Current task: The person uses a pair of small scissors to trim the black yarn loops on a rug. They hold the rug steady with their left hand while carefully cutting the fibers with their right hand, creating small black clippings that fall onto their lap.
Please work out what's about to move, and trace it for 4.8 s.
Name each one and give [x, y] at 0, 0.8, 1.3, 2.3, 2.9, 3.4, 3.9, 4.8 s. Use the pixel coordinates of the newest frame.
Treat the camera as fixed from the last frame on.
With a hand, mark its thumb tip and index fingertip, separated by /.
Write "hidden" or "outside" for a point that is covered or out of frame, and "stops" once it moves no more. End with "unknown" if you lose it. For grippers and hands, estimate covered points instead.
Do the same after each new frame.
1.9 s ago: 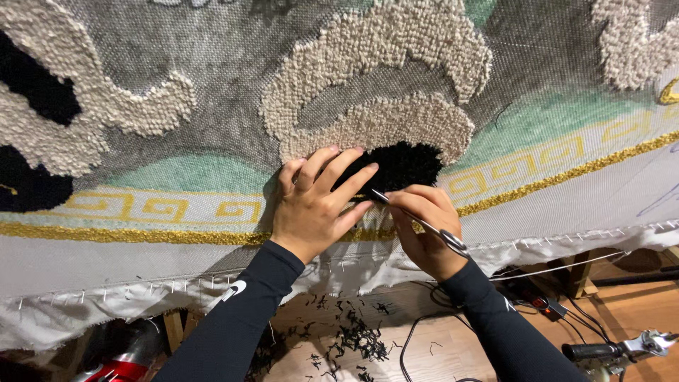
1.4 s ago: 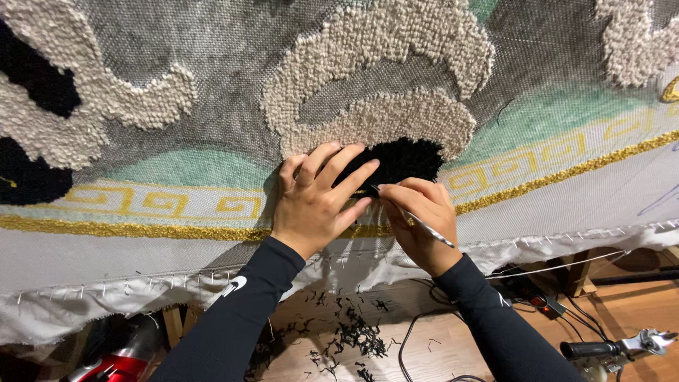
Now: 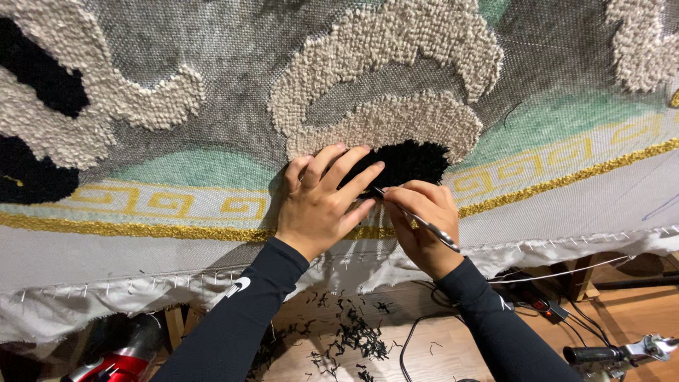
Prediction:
left hand: [373, 204]/[378, 166] [372, 203]/[378, 166] [374, 204]/[378, 167] [375, 203]/[373, 153] stops

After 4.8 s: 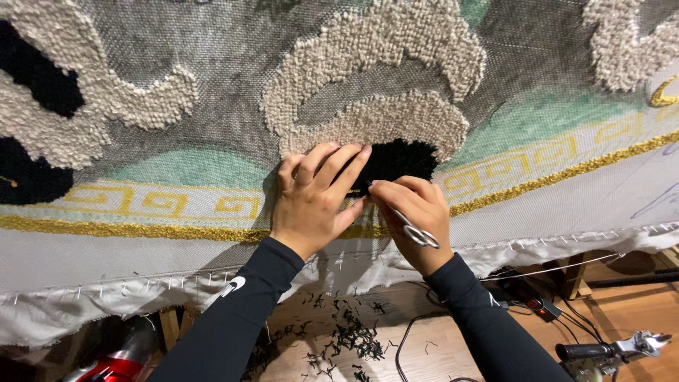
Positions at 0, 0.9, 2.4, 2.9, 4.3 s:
small metal scissors: [406, 222] [434, 220] stops
left hand: [364, 203]/[367, 153] [373, 208]/[367, 151] [378, 207]/[390, 161] [376, 208]/[391, 163] unknown
right hand: [375, 198]/[374, 187] [399, 203]/[399, 194] [405, 212]/[402, 201] [400, 214]/[397, 205] [400, 208]/[396, 196]

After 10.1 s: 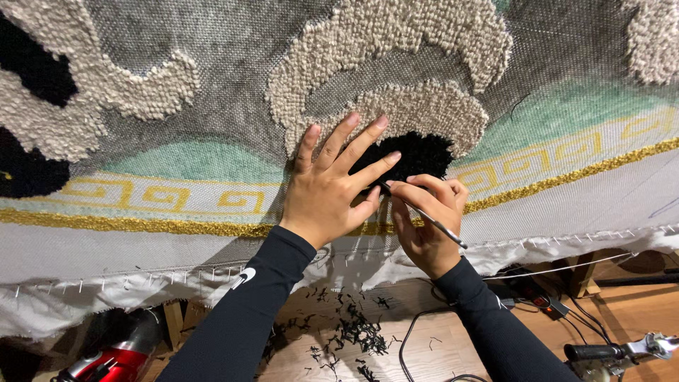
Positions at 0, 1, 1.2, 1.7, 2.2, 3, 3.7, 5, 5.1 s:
small metal scissors: [428, 218] [435, 220] [429, 219] [431, 218] [441, 221] [427, 219] [433, 218] stops
right hand: [396, 202]/[393, 190] [402, 202]/[402, 194] [396, 199]/[395, 189] [399, 201]/[400, 192] [409, 203]/[410, 196] [398, 195]/[397, 190] [401, 199]/[400, 191] stops

